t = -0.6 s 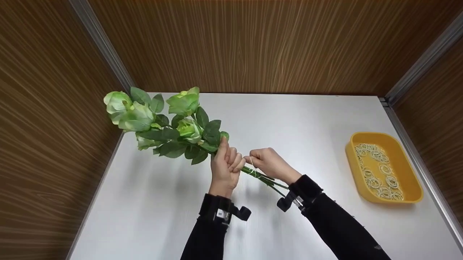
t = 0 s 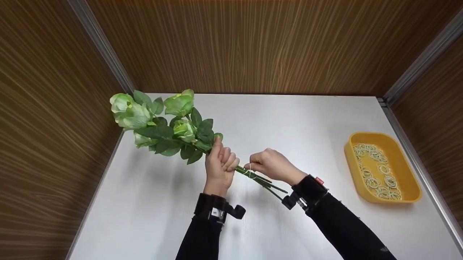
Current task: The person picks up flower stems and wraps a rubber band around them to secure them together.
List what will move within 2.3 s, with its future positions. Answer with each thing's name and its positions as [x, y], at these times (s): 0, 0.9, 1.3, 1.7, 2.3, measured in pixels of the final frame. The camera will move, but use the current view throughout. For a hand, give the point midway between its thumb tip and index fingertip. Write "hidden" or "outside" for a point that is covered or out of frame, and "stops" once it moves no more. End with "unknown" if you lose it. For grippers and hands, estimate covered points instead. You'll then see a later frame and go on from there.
bunch of green roses: [187, 138] [188, 137] [190, 136] [190, 137] [203, 135]
pale rubber band: [250, 173] [248, 179] [248, 179] [248, 181] [238, 187]
right hand: [255, 168] [253, 177] [253, 178] [257, 176] [270, 173]

